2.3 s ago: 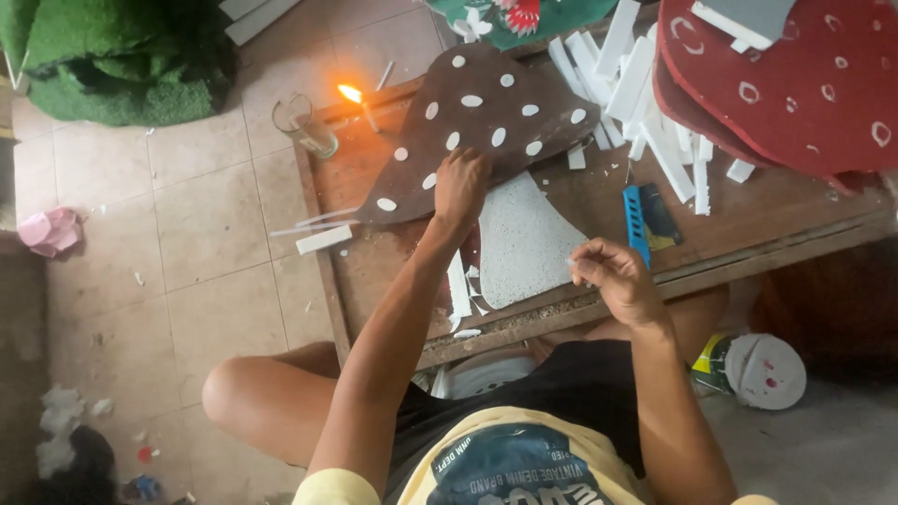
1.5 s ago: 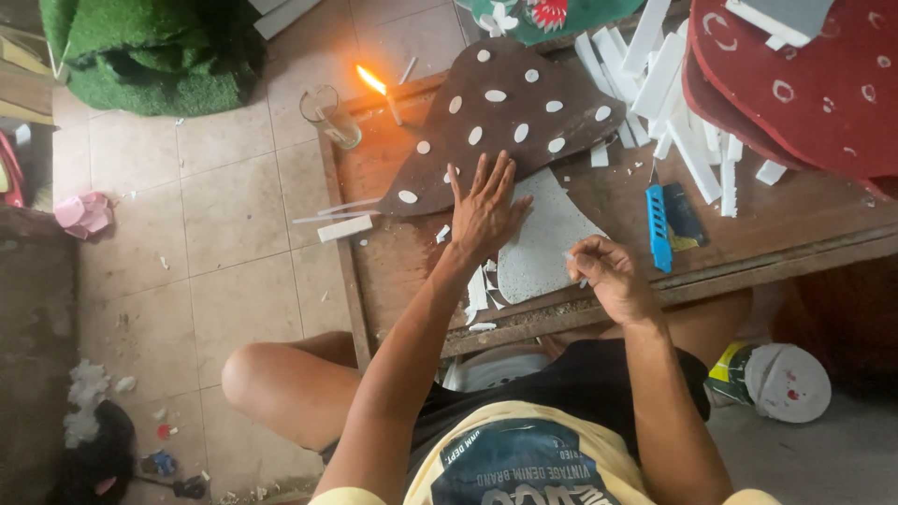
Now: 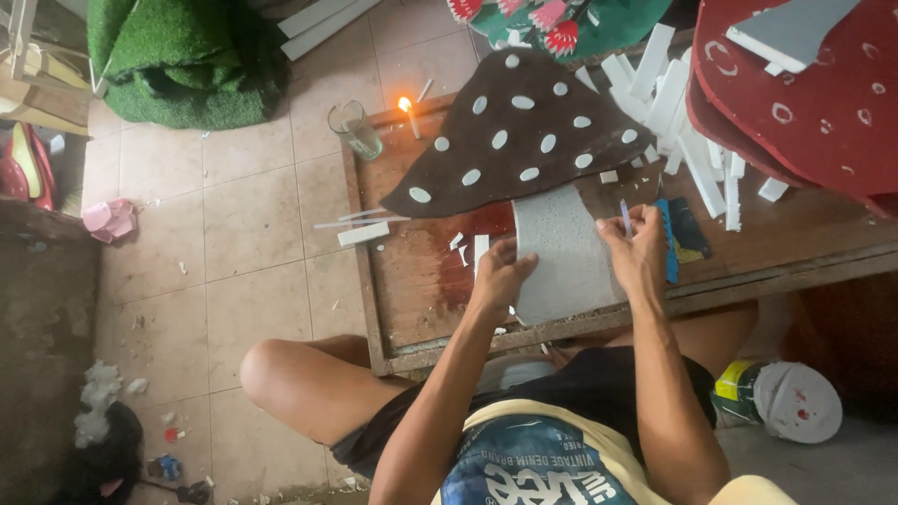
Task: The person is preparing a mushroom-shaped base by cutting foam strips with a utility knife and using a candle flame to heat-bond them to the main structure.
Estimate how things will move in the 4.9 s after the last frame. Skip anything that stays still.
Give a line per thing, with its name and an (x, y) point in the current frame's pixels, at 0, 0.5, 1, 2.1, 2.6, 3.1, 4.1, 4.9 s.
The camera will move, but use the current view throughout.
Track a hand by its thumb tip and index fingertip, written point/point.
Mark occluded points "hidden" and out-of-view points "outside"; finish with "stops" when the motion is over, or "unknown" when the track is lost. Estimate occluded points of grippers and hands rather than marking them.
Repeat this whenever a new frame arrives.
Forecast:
brown spotted foam mushroom with gray stem: (528, 166) (425, 134) (368, 112) (373, 94) (450, 31) outside (322, 24) (265, 28)
short translucent glue stick: (626, 219) (506, 132) stops
left hand: (534, 257)/(523, 242) (435, 246)/(429, 223) (384, 227)/(378, 203) (390, 206)/(384, 190) (341, 193)/(346, 193) (441, 181)/(429, 156) (355, 169)/(344, 153) (310, 151)/(306, 135)
right hand: (596, 225)/(626, 217) (551, 193)/(558, 201) (546, 218)/(549, 217) (481, 181)/(498, 170) (510, 154)/(527, 133) (567, 129)/(559, 154) (419, 129)/(422, 108) (369, 121)/(376, 89)

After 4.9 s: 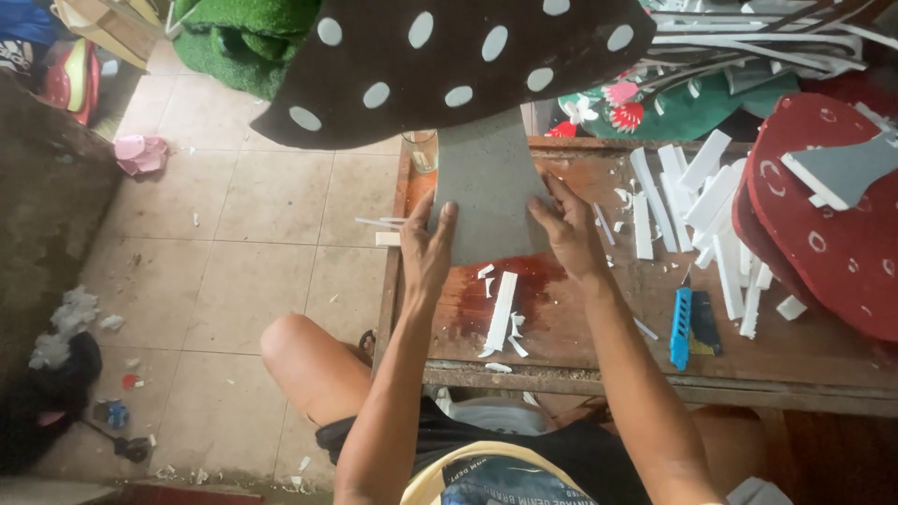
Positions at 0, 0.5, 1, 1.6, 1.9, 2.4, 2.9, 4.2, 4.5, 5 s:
brown spotted foam mushroom with gray stem: (470, 91) (503, 127) (510, 137) (501, 138) (498, 139) (502, 140) (495, 140) (503, 126) (519, 121) (513, 125)
left hand: (454, 203)/(447, 183) (481, 238)/(472, 222) (484, 251)/(474, 237) (473, 252)/(460, 239) (471, 252)/(458, 239) (470, 252)/(457, 239) (463, 253)/(448, 240) (471, 244)/(461, 230) (477, 234)/(468, 221) (478, 240)/(466, 227)
right hand: (524, 201)/(531, 170) (545, 224)/(547, 201) (550, 233)/(549, 212) (541, 234)/(539, 213) (539, 234)/(537, 216) (541, 240)/(540, 223) (529, 238)/(532, 213) (539, 235)/(541, 209) (552, 230)/(552, 208) (545, 233)/(546, 210)

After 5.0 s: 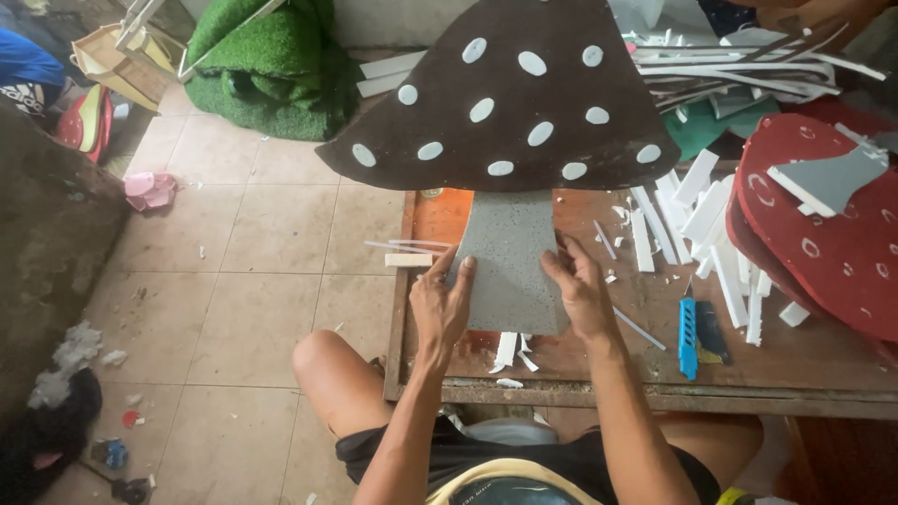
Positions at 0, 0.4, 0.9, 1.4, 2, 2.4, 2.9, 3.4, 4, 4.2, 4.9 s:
brown spotted foam mushroom with gray stem: (508, 151) (507, 151) (507, 153) (499, 160) (480, 178) (483, 180) stops
left hand: (474, 256)/(462, 245) (470, 256)/(460, 247) (468, 257)/(459, 247) (466, 250)/(458, 243) (465, 246)/(449, 229) (463, 246)/(447, 231) stops
right hand: (536, 251)/(537, 231) (538, 249)/(537, 230) (534, 250)/(538, 227) (533, 258)/(534, 231) (510, 264)/(511, 239) (512, 268)/(513, 244) (510, 268)/(511, 249) (510, 270)/(511, 252) (515, 272)/(516, 252) (513, 276)/(517, 255) (510, 279)/(514, 259)

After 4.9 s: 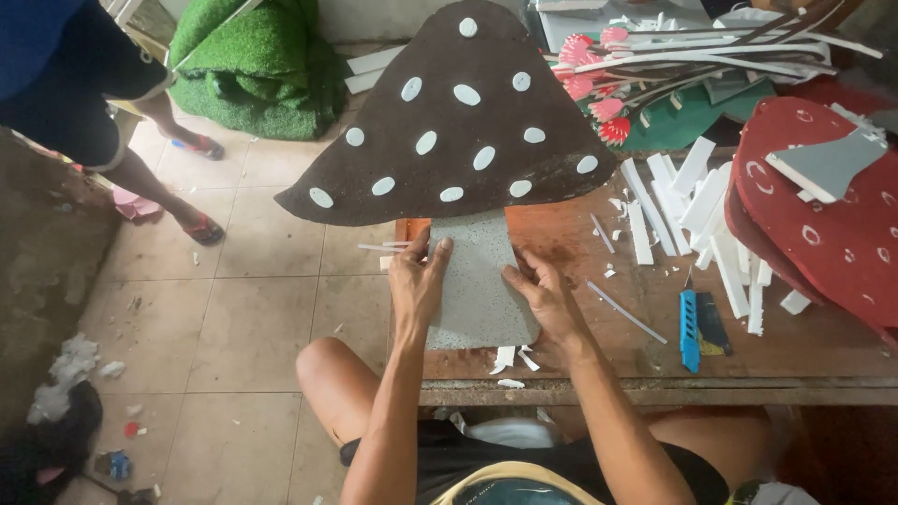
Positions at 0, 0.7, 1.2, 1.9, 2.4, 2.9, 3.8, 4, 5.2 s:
brown spotted foam mushroom with gray stem: (460, 174) (446, 171) (449, 184) (429, 163) (365, 138) (343, 130) (351, 130) (354, 140) (350, 229)
curved translucent glue stick: (398, 243) (398, 243) (398, 243) (398, 243) (398, 243) (398, 243) (408, 171) (410, 182) (272, 252)
left hand: (442, 243)/(424, 228) (426, 243)/(410, 228) (436, 250)/(419, 238) (413, 192)/(415, 212) (358, 155)/(361, 192) (335, 153)/(338, 189) (340, 156)/(343, 194) (343, 164)/(340, 202) (341, 260)/(345, 290)
right hand: (489, 266)/(496, 245) (509, 246)/(507, 239) (493, 246)/(496, 230) (454, 212)/(469, 197) (510, 239)/(515, 244) (455, 243)/(455, 230) (462, 261)/(457, 255) (466, 266)/(463, 266) (409, 285)/(409, 293)

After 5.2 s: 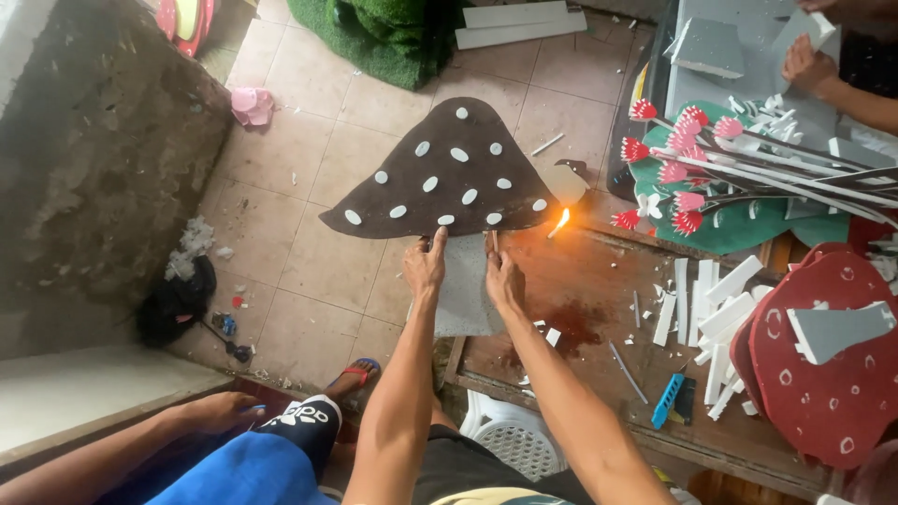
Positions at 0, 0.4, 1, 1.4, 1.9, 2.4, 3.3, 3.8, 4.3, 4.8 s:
brown spotted foam mushroom with gray stem: (449, 201) (441, 198) (430, 180) (428, 165) (450, 195) (455, 229) (467, 227) (463, 223) (469, 226) (471, 225)
curved translucent glue stick: (495, 243) (457, 239) (466, 251) (496, 209) (565, 302) (533, 313) (534, 321) (537, 315) stops
left hand: (441, 227)/(438, 252) (425, 224)/(418, 237) (413, 206)/(409, 220) (409, 190)/(406, 202) (430, 215)/(424, 226) (438, 249)/(431, 267) (448, 247)/(442, 258) (448, 243)/(442, 252) (452, 246)/(442, 262) (453, 245)/(444, 261)
right hand: (491, 257)/(488, 263) (474, 247)/(473, 255) (505, 263)/(502, 264) (526, 222)/(521, 228) (576, 309)/(571, 309) (538, 321)/(536, 320) (541, 332)/(538, 330) (555, 342)/(557, 342) (545, 325)/(547, 334) (537, 318)/(544, 329)

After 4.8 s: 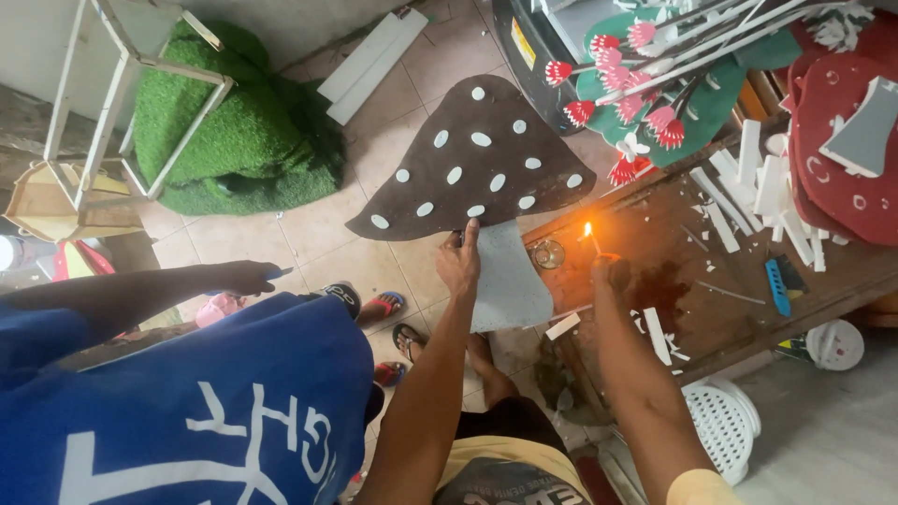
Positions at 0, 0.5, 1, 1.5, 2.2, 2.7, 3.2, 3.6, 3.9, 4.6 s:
brown spotted foam mushroom with gray stem: (477, 191) (474, 193) (472, 192) (469, 187) (470, 184) (469, 179) (472, 172) (470, 162) (462, 149) (436, 116)
curved translucent glue stick: (596, 245) (593, 240) (588, 238) (587, 235) (587, 235) (584, 237) (591, 232) (604, 222) (601, 196) (581, 154)
left hand: (471, 222)/(470, 244) (469, 223)/(463, 237) (467, 222)/(461, 237) (464, 219)/(459, 232) (464, 213)/(463, 233) (462, 210)/(460, 227) (465, 203)/(464, 222) (464, 193)/(462, 213) (456, 182)/(455, 202) (430, 151)/(429, 169)
right hand: (591, 253)/(603, 260) (598, 246)/(597, 250) (592, 246)/(592, 249) (595, 244)/(593, 247) (591, 244)/(590, 246) (590, 244)/(588, 248) (601, 244)/(601, 245) (611, 230)/(609, 233) (595, 208)/(594, 207) (577, 164)/(573, 172)

